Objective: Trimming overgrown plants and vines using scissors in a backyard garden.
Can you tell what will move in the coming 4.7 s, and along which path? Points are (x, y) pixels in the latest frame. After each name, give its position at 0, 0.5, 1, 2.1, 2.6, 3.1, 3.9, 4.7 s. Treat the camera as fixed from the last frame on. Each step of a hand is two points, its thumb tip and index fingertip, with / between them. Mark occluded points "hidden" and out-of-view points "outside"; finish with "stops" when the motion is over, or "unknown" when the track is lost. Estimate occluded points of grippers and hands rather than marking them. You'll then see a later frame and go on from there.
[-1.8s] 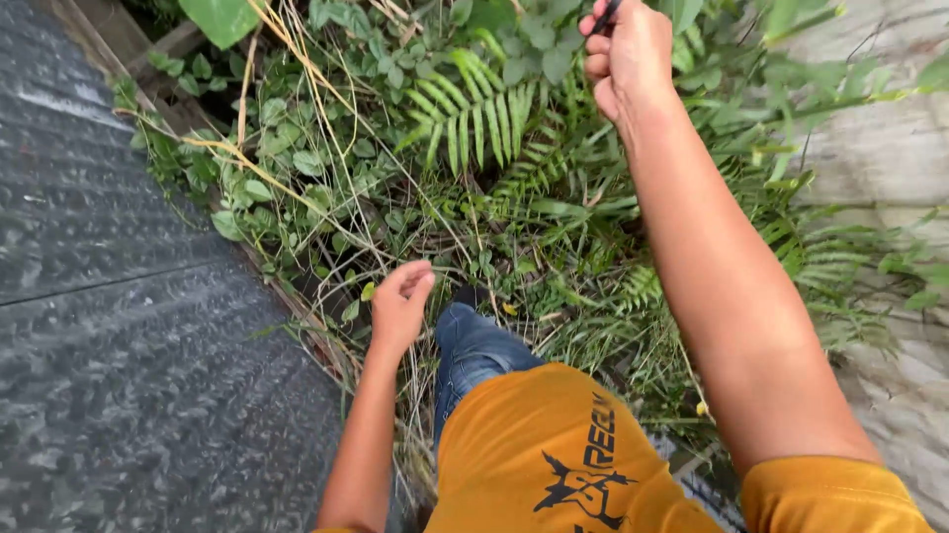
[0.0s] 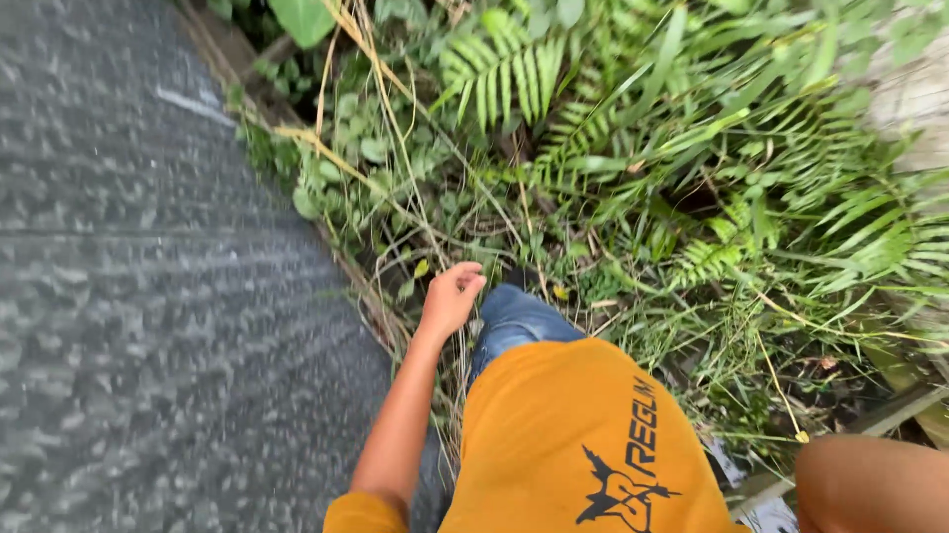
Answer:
scissors with blue and black handles: hidden hidden hidden (667, 432) (587, 454) (554, 459) (597, 458) (724, 325)
left hand: (481, 277)/(478, 266) (455, 382)/(445, 381) (479, 357)/(474, 355) (506, 280)/(485, 276) (513, 258)/(499, 247) (531, 231)/(521, 220) (496, 259)/(486, 248) (670, 152)/(673, 131)

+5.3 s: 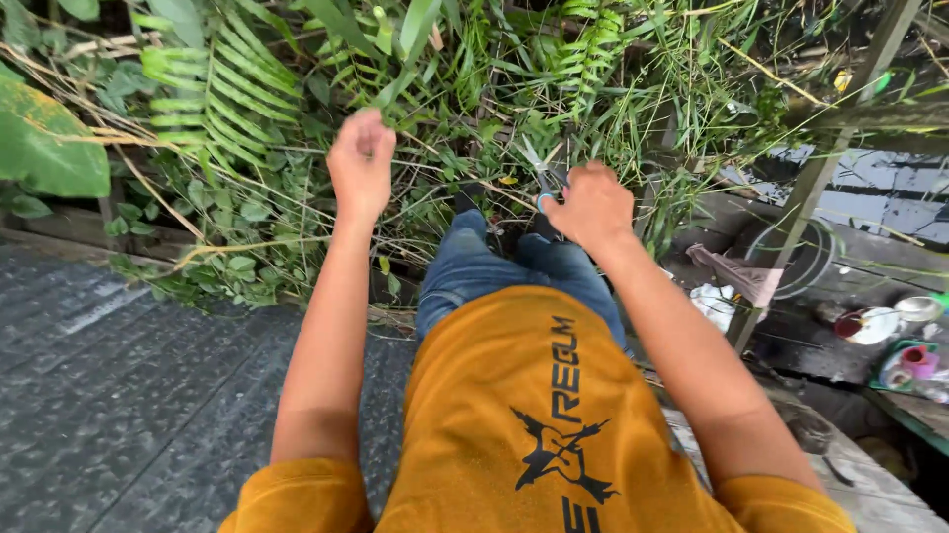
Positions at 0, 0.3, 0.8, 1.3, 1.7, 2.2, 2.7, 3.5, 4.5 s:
scissors with blue and black handles: (544, 175) (550, 172) (517, 136) (466, 107) (447, 101) (448, 97) (437, 89) (435, 89) (476, 109)
tall green grass stalk: hidden hidden hidden (410, 77) (410, 77) (400, 44) (414, 65) (416, 70) (425, 90)
left hand: (387, 133)/(378, 112) (415, 198)/(410, 188) (418, 134)/(411, 123) (407, 94)/(394, 80) (415, 76)/(411, 72) (414, 70)/(409, 58) (420, 69)/(418, 59) (421, 74)/(420, 65) (418, 72)/(422, 73)
right hand: (547, 198)/(570, 203) (556, 201)/(576, 202) (527, 157)/(547, 151) (479, 125)/(495, 111) (457, 117)/(477, 102) (456, 115)/(476, 106) (445, 108)/(468, 100) (442, 107)/(463, 98) (481, 127)/(496, 126)

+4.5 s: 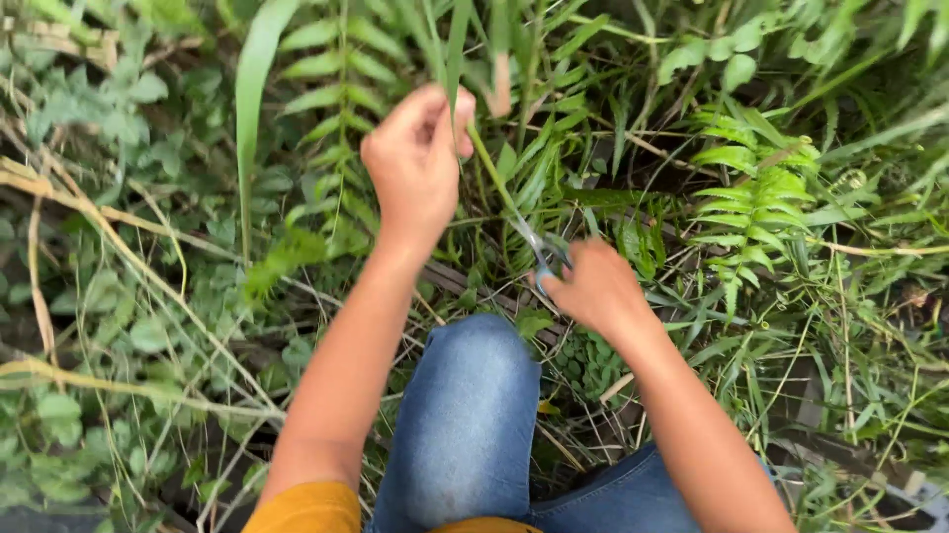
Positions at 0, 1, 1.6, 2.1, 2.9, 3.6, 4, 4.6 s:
scissors with blue and black handles: (540, 249) (819, 450) (656, 248) (626, 203) (569, 168) (549, 170) (543, 166) (546, 176)
tall green grass stalk: (463, 111) outside hidden hidden hidden hidden hidden hidden
tall green grass stalk: (535, 52) (535, 52) (535, 52) (535, 52) (569, 10) (555, 25) stops
left hand: (462, 101)/(468, 111) (945, 376)/outside (524, 202)/(521, 180) (561, 59)/(533, 18) (579, 34)/(581, 39) (565, 57)/(567, 56) (559, 61)/(564, 58) (555, 60)/(558, 59)
right hand: (541, 279)/(568, 287) (787, 467)/(810, 508) (656, 292)/(695, 301) (634, 242)/(657, 246) (567, 203)/(601, 205) (545, 204)/(587, 205) (541, 203)/(582, 206) (544, 207)/(585, 216)

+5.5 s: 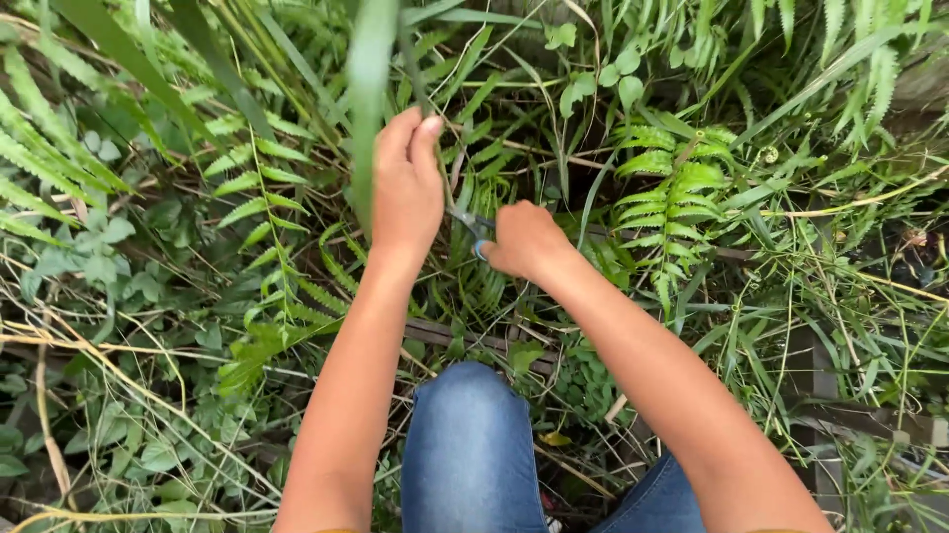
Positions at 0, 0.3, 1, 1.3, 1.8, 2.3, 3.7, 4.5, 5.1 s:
scissors with blue and black handles: (473, 224) (499, 231) (508, 233) (495, 221) (544, 282) (770, 506) (589, 326) (568, 316) (445, 278)
tall green grass stalk: (420, 92) (408, 93) (438, 107) (453, 104) (481, 108) hidden hidden hidden hidden
tall green grass stalk: hidden hidden hidden hidden hidden hidden (335, 150) (336, 175) (362, 180)
left hand: (432, 124)/(427, 119) (424, 121)/(427, 121) (444, 117)/(453, 132) (457, 121)/(466, 129) (447, 58)/(468, 78) (877, 206)/(852, 216) (349, 218)/(335, 194) (304, 133)/(290, 201) (366, 182)/(373, 179)
right hand: (483, 260)/(510, 250) (512, 265)/(535, 253) (514, 259)/(543, 264) (503, 254)/(538, 257) (559, 305)/(576, 315) (724, 519)/outside (594, 371)/(629, 373) (568, 358)/(608, 363) (451, 311)/(489, 311)

